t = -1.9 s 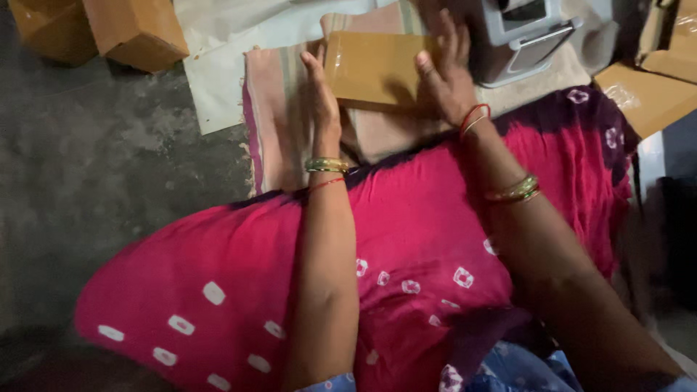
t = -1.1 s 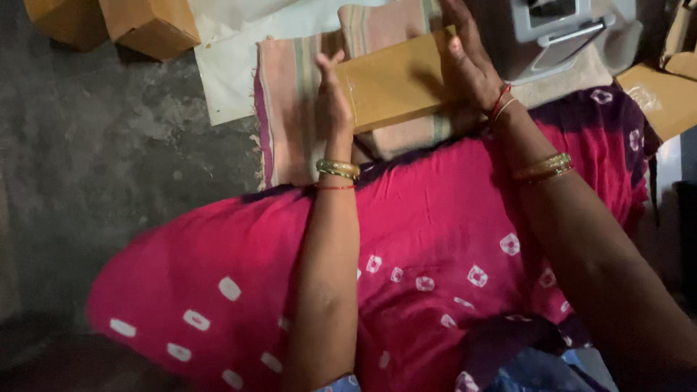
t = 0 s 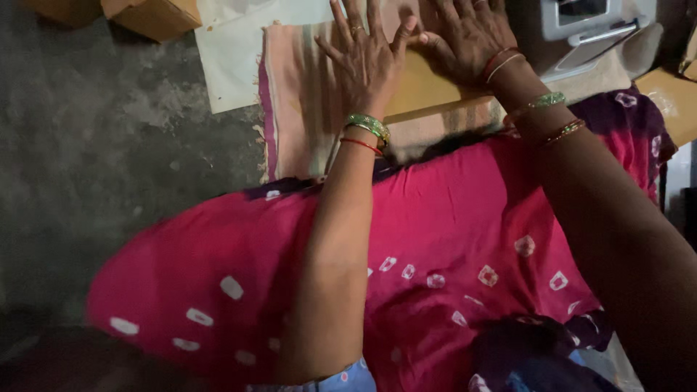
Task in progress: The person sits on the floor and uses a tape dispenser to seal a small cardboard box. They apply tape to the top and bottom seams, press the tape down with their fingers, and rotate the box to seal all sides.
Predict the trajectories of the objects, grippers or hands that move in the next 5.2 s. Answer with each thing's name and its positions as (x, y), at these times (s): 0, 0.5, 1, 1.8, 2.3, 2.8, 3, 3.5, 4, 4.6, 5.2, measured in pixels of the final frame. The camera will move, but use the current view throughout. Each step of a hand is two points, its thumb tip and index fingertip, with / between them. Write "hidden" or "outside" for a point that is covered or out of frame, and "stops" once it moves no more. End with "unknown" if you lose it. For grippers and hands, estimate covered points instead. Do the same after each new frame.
flat brown cardboard box: (425, 74) (418, 69) (431, 38) (426, 40) (421, 37) (407, 35) (420, 39) (434, 40) (436, 89) (438, 82) (429, 93)
left hand: (413, 24)/outside (334, 56)/(329, 78) (353, 87)/(371, 56) (427, 27)/outside (429, 72)/(375, 32) (366, 61)/(341, 27) (373, 71)/(354, 37) (391, 86)/(376, 60) (345, 98)/(341, 46) (394, 49)/(347, 24) (409, 51)/(357, 17)
right hand: (419, 40)/outside (456, 65)/(496, 13) (514, 70)/(493, 58) (430, 39)/outside (436, 80)/(470, 18) (458, 75)/(463, 26) (395, 86)/(407, 16) (411, 77)/outside (478, 82)/(480, 65) (397, 90)/(404, 35) (434, 66)/(463, 6)

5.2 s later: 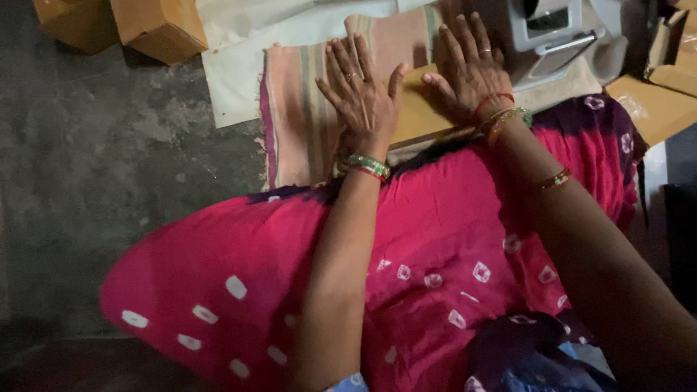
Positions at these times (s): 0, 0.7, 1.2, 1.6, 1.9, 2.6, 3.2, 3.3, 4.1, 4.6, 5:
flat brown cardboard box: (420, 103) (413, 56) (416, 63) (414, 68) (410, 73) (408, 58) (407, 83) (408, 81) (420, 79) (409, 82) (411, 59)
left hand: (401, 66)/(352, 37) (327, 66)/(346, 59) (383, 74)/(354, 46) (393, 63)/(367, 27) (384, 48)/(333, 31) (337, 69)/(332, 54) (364, 88)/(342, 49) (367, 79)/(336, 48) (414, 43)/(378, 9) (385, 70)/(329, 67) (379, 82)/(350, 58)
right hand: (423, 79)/(447, 26) (468, 61)/(501, 13) (416, 79)/(411, 48) (392, 61)/(399, 17) (408, 41)/(435, 12) (467, 44)/(488, 8) (461, 80)/(474, 50) (450, 82)/(460, 43) (402, 60)/(409, 23) (427, 76)/(467, 26) (471, 50)/(490, 8)

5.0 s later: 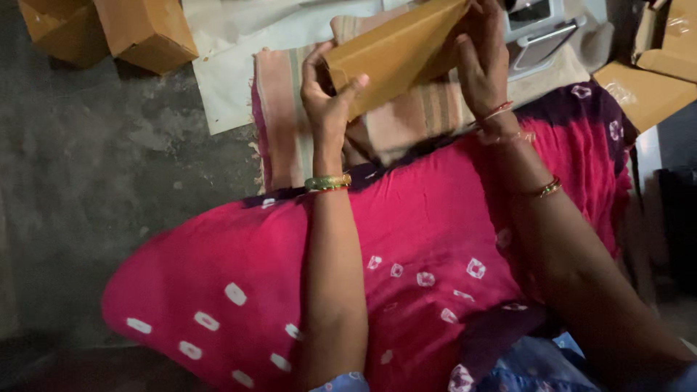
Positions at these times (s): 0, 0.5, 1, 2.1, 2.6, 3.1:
flat brown cardboard box: (397, 57) (408, 54) (414, 50) (393, 64) (398, 47) (408, 41)
left hand: (366, 81)/(336, 58) (379, 98)/(357, 75) (372, 93)/(359, 77) (354, 71)/(340, 54) (368, 92)/(351, 65) (374, 93)/(354, 71)
right hand: (456, 45)/(473, 1) (394, 82)/(400, 29) (356, 119)/(355, 64) (408, 56)/(413, 34) (365, 101)/(372, 32) (342, 133)/(350, 53)

